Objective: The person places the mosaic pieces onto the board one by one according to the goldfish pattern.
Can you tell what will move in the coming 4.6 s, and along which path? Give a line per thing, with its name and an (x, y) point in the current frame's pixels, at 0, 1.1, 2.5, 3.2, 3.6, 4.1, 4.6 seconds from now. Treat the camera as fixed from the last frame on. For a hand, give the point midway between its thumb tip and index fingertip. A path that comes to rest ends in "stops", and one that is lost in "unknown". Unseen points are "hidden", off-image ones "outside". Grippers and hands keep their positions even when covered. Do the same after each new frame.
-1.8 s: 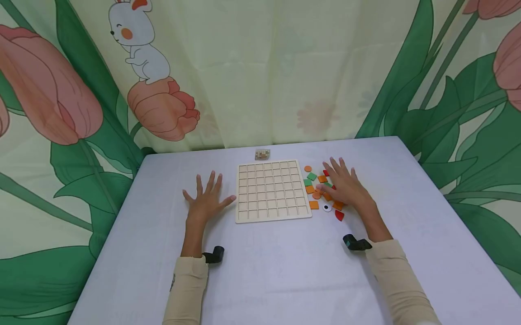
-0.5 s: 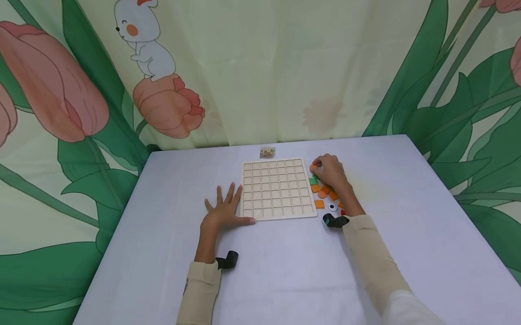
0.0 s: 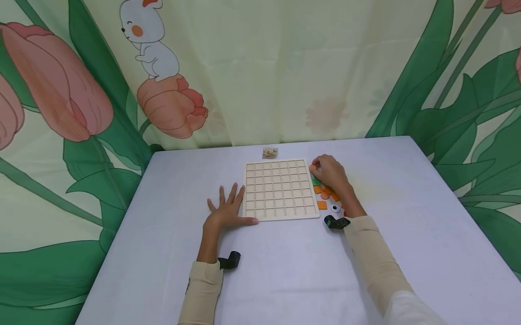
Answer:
round orange mosaic piece: (313, 168) (269, 180) (251, 180) stops
right hand: (316, 167) (269, 179) (252, 180) (252, 179) (256, 180) (278, 202) (310, 214)

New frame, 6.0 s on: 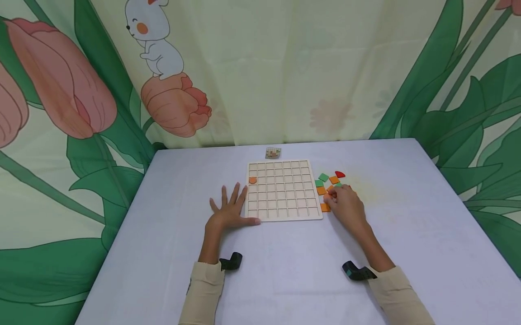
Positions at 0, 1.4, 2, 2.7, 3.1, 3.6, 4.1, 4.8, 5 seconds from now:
round orange mosaic piece: (327, 198) (318, 191) (301, 188) (279, 192) (267, 197) (259, 197) (253, 196) stops
right hand: (331, 198) (321, 191) (303, 189) (281, 192) (268, 197) (260, 197) (255, 196) stops

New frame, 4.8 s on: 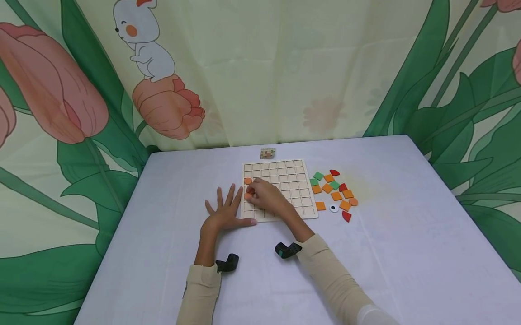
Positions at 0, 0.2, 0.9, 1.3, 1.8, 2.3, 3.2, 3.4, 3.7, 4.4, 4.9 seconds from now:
right hand: (249, 196) (250, 197) (250, 196) (255, 194) (276, 194) (300, 200) (356, 205) stops

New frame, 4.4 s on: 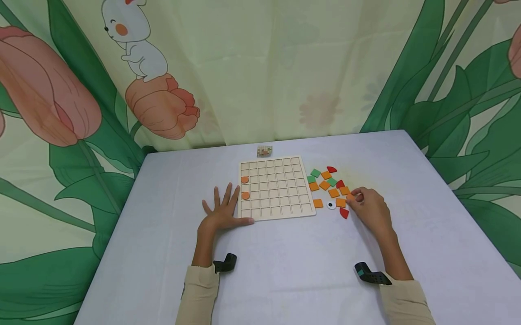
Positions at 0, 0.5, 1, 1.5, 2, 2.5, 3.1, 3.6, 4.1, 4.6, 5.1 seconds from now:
round orange mosaic piece: (351, 199) (352, 199) (354, 196) (349, 191) (337, 189) (314, 188) (284, 192) (269, 199) (258, 203) stops
right hand: (354, 199) (355, 200) (357, 197) (352, 191) (339, 189) (317, 186) (285, 193) (270, 199) (258, 204) stops

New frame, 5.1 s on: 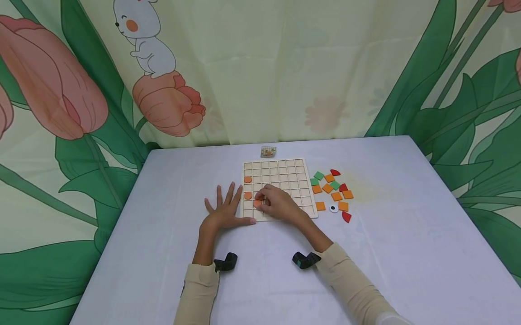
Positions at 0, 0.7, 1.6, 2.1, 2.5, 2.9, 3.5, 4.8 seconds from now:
right hand: (259, 205) (259, 204) (261, 201) (277, 194) (301, 185) (326, 175) (341, 172) (339, 171)

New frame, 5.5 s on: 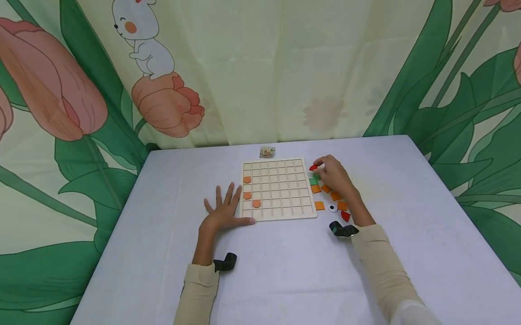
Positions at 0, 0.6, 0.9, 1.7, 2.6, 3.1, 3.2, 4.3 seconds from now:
red quarter-circle mosaic piece: (313, 168) (292, 172) (282, 174) (267, 179) stops
right hand: (318, 168) (295, 172) (284, 174) (269, 179) stops

